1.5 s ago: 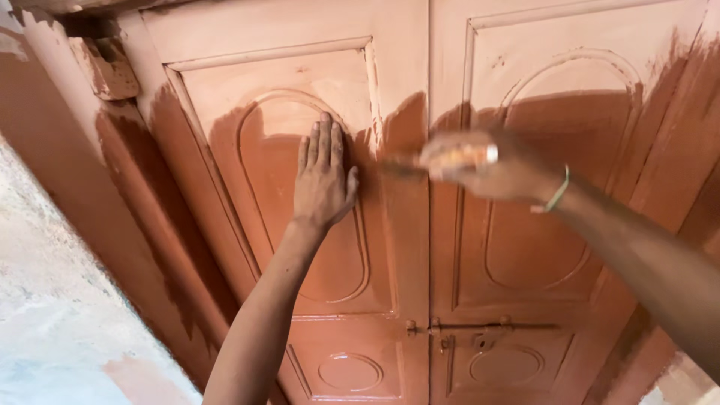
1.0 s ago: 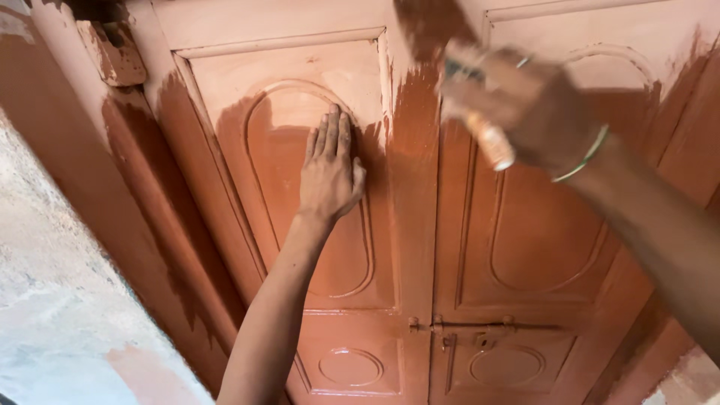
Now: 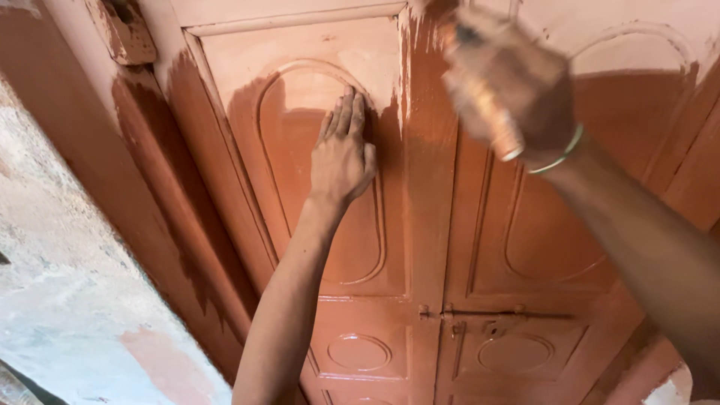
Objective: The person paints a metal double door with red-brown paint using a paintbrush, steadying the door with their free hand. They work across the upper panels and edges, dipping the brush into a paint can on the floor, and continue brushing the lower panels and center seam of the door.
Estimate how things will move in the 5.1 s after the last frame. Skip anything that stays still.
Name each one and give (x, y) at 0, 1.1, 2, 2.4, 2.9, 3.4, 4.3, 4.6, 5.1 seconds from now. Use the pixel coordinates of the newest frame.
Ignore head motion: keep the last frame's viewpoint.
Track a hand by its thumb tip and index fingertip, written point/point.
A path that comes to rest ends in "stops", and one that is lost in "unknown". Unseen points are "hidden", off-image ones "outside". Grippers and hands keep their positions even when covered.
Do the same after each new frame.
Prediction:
paintbrush with orange handle: (456, 39) (443, 65) (479, 69) (478, 229) (565, 49) (482, 217) (506, 184) (533, 142) (561, 147)
left hand: (364, 147)/(354, 94) (356, 139)/(353, 90) (359, 145)/(351, 91) (358, 144)/(347, 93) (399, 146)/(383, 87) (409, 157)/(390, 96) (428, 161)/(414, 105) (445, 157)/(431, 100) (460, 166)/(448, 110)
right hand: (448, 85)/(453, 68) (447, 75)/(451, 72) (476, 104)/(488, 98) (484, 234)/(485, 227) (539, 84)/(550, 69) (485, 212)/(482, 206) (503, 202)/(490, 176) (537, 162)/(534, 146) (580, 189)/(555, 164)

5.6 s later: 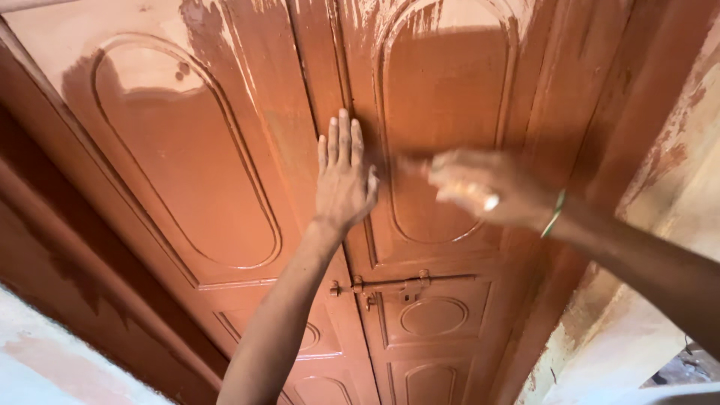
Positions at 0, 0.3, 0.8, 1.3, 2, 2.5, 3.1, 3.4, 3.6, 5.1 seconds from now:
paintbrush with orange handle: (434, 177) (488, 78) (431, 298) (423, 151) (374, 270) (344, 255) (356, 247) (371, 239) (370, 275) (426, 304)
left hand: (370, 172)/(350, 121) (372, 194)/(352, 147) (375, 238)/(356, 197) (348, 254)/(327, 214) (326, 264)/(303, 226) (318, 273)/(297, 235) (317, 282)/(299, 240) (322, 283)/(303, 245) (326, 285)/(306, 248) (373, 331)/(366, 304)
right hand: (443, 201)/(430, 183) (475, 133)/(480, 108) (442, 300)/(422, 286) (421, 208)/(417, 196) (379, 291)/(368, 278) (355, 289)/(343, 273) (353, 285)/(348, 270) (368, 283)/(359, 271) (375, 295)/(377, 283) (402, 318)/(410, 310)

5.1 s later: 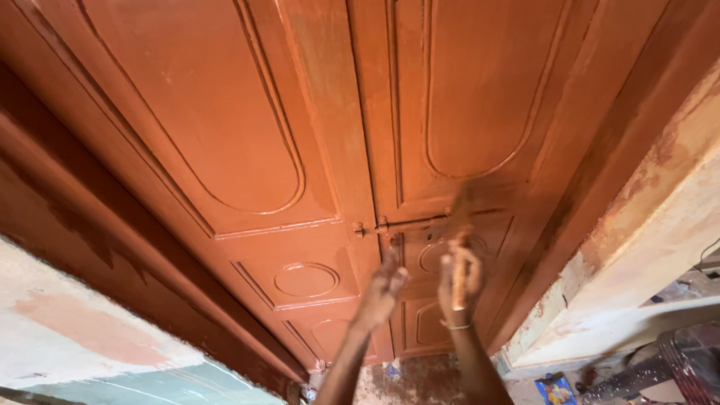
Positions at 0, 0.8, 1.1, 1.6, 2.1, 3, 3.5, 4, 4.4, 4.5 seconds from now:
paintbrush with orange handle: (460, 239) (354, 316) (357, 366) (349, 239) (316, 250) (290, 285) (326, 279) (367, 244) (355, 169) (350, 159)
left hand: (404, 269)/(391, 245) (375, 324)/(351, 306) (369, 318)/(347, 300) (361, 275)/(350, 247) (334, 267)/(309, 256) (306, 294)/(282, 283) (337, 303)/(319, 284) (378, 275)/(361, 255) (361, 230)/(353, 192) (352, 222)/(342, 176)
right hand: (435, 254)/(444, 245) (411, 254)/(422, 212) (415, 245)/(428, 201) (414, 232)/(422, 191) stops

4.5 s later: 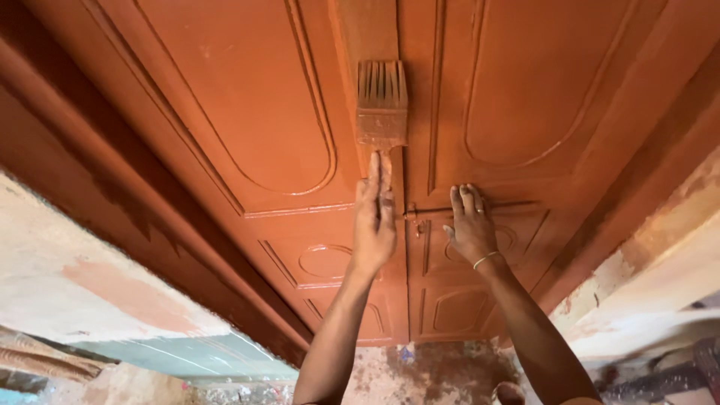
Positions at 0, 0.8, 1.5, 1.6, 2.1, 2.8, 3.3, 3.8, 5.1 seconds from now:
paintbrush with orange handle: (382, 141) (388, 165) (418, 251) (418, 244) (444, 227) (531, 214) (448, 211) (454, 205) (358, 238)
left hand: (381, 205)/(373, 158) (397, 214)/(377, 175) (427, 276)/(411, 249) (432, 273)/(409, 248) (464, 252)/(435, 232) (528, 243)/(519, 216) (465, 242)/(445, 212) (459, 246)/(444, 217) (375, 265)/(356, 247)
right hand: (441, 223)/(452, 180) (441, 223)/(450, 180) (451, 227)/(460, 183) (459, 225)/(472, 180) (534, 219)/(552, 174) (540, 227)/(554, 198) (535, 226)/(554, 177) (537, 228)/(554, 180) (464, 239)/(472, 190)

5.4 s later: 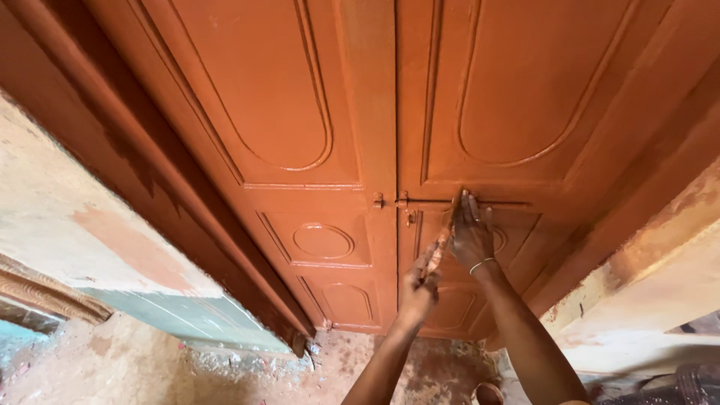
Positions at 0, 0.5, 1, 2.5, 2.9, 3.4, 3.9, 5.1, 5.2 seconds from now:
paintbrush with orange handle: (444, 234) (296, 236) (412, 220) (331, 262) (296, 241) (309, 262) (330, 244) (357, 212) (359, 208)
left hand: (435, 266)/(432, 237) (313, 254)/(294, 239) (411, 254)/(404, 230) (335, 277)/(333, 251) (307, 258)/(294, 235) (310, 275)/(307, 255) (321, 273)/(315, 249) (313, 226)/(291, 194) (307, 227)/(287, 195)
right hand: (441, 233)/(451, 191) (444, 230)/(455, 190) (445, 228)/(453, 188) (450, 227)/(459, 190) (449, 227)/(457, 188) (446, 229)/(457, 194) (330, 253)/(328, 252) (350, 249)/(349, 228) (348, 248)/(353, 224)

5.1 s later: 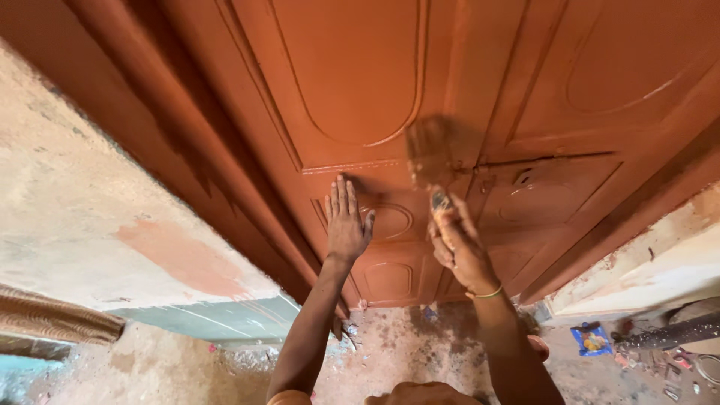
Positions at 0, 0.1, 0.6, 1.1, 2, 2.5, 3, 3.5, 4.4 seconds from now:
paintbrush with orange handle: (436, 186) (437, 181) (412, 233) (331, 221) (343, 224) (495, 183) (415, 205) (573, 177) (568, 147)
left hand: (374, 207)/(347, 175) (368, 209)/(341, 177) (335, 217)/(310, 187) (324, 217)/(296, 188) (335, 219)/(311, 190) (373, 211)/(345, 179) (396, 184)/(366, 149) (386, 176)/(356, 142) (401, 166)/(371, 131)
right hand: (436, 228)/(426, 204) (434, 226)/(430, 200) (416, 246)/(417, 228) (337, 244)/(346, 217) (354, 250)/(359, 221) (476, 213)/(489, 187) (422, 226)/(425, 193) (541, 203)/(549, 185) (529, 184)/(552, 153)

